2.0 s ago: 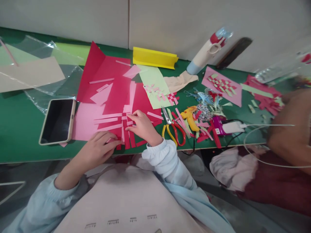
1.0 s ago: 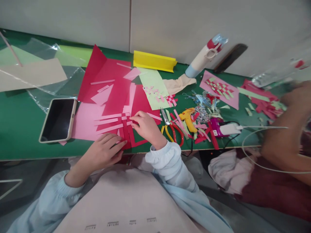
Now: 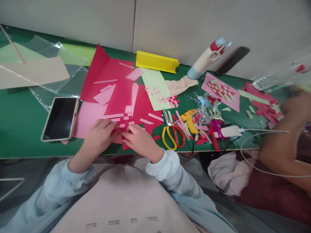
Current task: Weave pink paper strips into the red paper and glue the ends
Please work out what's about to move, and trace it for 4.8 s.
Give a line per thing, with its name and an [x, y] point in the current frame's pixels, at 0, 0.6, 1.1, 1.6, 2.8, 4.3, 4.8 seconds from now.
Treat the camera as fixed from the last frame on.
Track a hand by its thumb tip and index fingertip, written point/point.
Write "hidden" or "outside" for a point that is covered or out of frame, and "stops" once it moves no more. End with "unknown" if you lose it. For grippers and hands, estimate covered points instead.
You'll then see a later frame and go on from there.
red and pink woven paper piece: [126, 125] [126, 125] [125, 124] [126, 123] [128, 123] [112, 129] [114, 138]
left hand: [117, 129]/[117, 127] [117, 129]/[117, 130] [116, 126]/[116, 128] [116, 126]/[116, 126] [123, 122]/[124, 123] [115, 132]/[117, 132] [118, 143]/[122, 145]
right hand: [123, 139]/[124, 137] [124, 141]/[125, 139] [124, 142]/[125, 139] [129, 134]/[125, 133] [137, 116]/[136, 113] [121, 122]/[129, 123] [107, 122]/[111, 124]

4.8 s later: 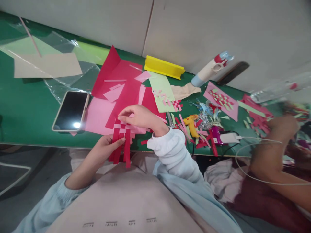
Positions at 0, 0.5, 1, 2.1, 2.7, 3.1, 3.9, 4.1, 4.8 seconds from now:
red and pink woven paper piece: [122, 133] [124, 138] [125, 138] [117, 132] [117, 133] [115, 138] [117, 148] [116, 149] [114, 151]
left hand: [126, 138]/[128, 141] [128, 142]/[130, 146] [127, 141]/[130, 145] [119, 134]/[120, 135] [122, 137]/[120, 139] [121, 145]/[120, 146] [116, 153]/[115, 155] [115, 150]/[115, 153] [111, 153]/[112, 153]
right hand: [118, 118]/[120, 120] [119, 130]/[120, 130] [122, 130]/[122, 131] [128, 131]/[127, 130] [129, 130]/[128, 132] [127, 135]/[127, 139] [119, 138]/[118, 137] [120, 139]/[118, 139] [117, 152]/[120, 155]

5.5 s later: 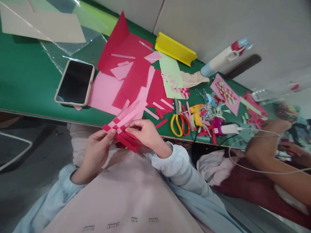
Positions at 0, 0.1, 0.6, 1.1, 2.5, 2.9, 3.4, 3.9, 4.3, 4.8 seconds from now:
red and pink woven paper piece: [121, 129] [121, 129] [121, 129] [122, 129] [124, 122] stops
left hand: [117, 129]/[116, 132] [117, 130]/[116, 133] [118, 132]/[115, 130] [117, 132]/[116, 132] [126, 127]/[126, 128] [124, 129]/[124, 137] [124, 129]/[125, 134] [118, 127]/[118, 128] [117, 126]/[115, 129] [115, 123]/[113, 129]
right hand: [124, 129]/[125, 132] [124, 129]/[125, 132] [123, 129]/[126, 129] [123, 132]/[126, 131] [127, 108]/[131, 114] [122, 114]/[126, 110] [123, 112]/[128, 115] [119, 118]/[124, 117] [116, 132]/[121, 125] [118, 131]/[120, 122]

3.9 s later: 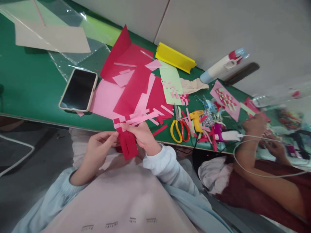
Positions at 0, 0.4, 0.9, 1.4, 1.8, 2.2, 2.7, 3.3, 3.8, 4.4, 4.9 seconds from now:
left hand: [119, 133]/[119, 134] [117, 132]/[116, 135] [116, 129]/[113, 134] [115, 132]/[112, 133] [115, 131]/[113, 135] [125, 134]/[123, 135] [125, 134]/[125, 133] [122, 131]/[128, 135] [126, 132]/[126, 132] [123, 125]/[118, 127] [122, 125]/[116, 125]
right hand: [120, 125]/[124, 124] [116, 139]/[121, 131] [118, 137]/[120, 128] [115, 138]/[119, 133] [121, 122]/[123, 127] [123, 118]/[125, 126] [125, 116]/[127, 128] [127, 114]/[130, 127] [123, 116]/[127, 125] [124, 122]/[122, 121] [123, 123]/[123, 121]

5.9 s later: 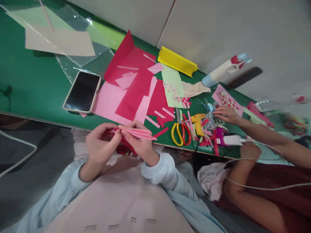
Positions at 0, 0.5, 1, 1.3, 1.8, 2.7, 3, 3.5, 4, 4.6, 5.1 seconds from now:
red and pink woven paper piece: [124, 133] [124, 133] [125, 131] [126, 131] [126, 132] [127, 132] [127, 132] [127, 132] [127, 131] [131, 136] [130, 139]
left hand: [121, 130]/[119, 129] [119, 131]/[119, 130] [120, 128]/[116, 126] [120, 126]/[115, 128] [121, 127]/[117, 124] [121, 127]/[120, 125] [119, 129]/[119, 126] [119, 129]/[119, 123] [117, 123]/[116, 126] [121, 139]/[120, 130] [119, 144]/[117, 134]
right hand: [123, 131]/[119, 129] [123, 132]/[117, 128] [130, 123]/[129, 120] [133, 120]/[133, 118] [128, 123]/[132, 118] [126, 126]/[120, 126] [125, 129]/[118, 126] [125, 128]/[119, 126] [131, 121]/[128, 119] [129, 124]/[125, 123] [127, 126]/[122, 124]

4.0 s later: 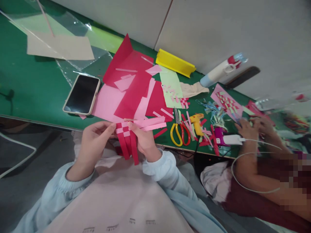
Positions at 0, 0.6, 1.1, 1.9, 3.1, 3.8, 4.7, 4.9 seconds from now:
red and pink woven paper piece: [126, 132] [129, 137] [128, 139] [128, 133] [127, 132] [128, 132] [127, 130] [129, 129]
left hand: [116, 124]/[115, 127] [119, 139]/[118, 131] [117, 145]/[116, 135] [119, 130]/[116, 129] [122, 129]/[123, 126] [122, 128]/[123, 128] [120, 130]/[120, 127] [119, 133]/[122, 129]
right hand: [129, 122]/[127, 120] [127, 125]/[124, 124] [125, 127]/[120, 125] [126, 120]/[123, 118] [124, 126]/[124, 128] [126, 126]/[124, 129] [136, 124]/[129, 119] [134, 130]/[131, 125]

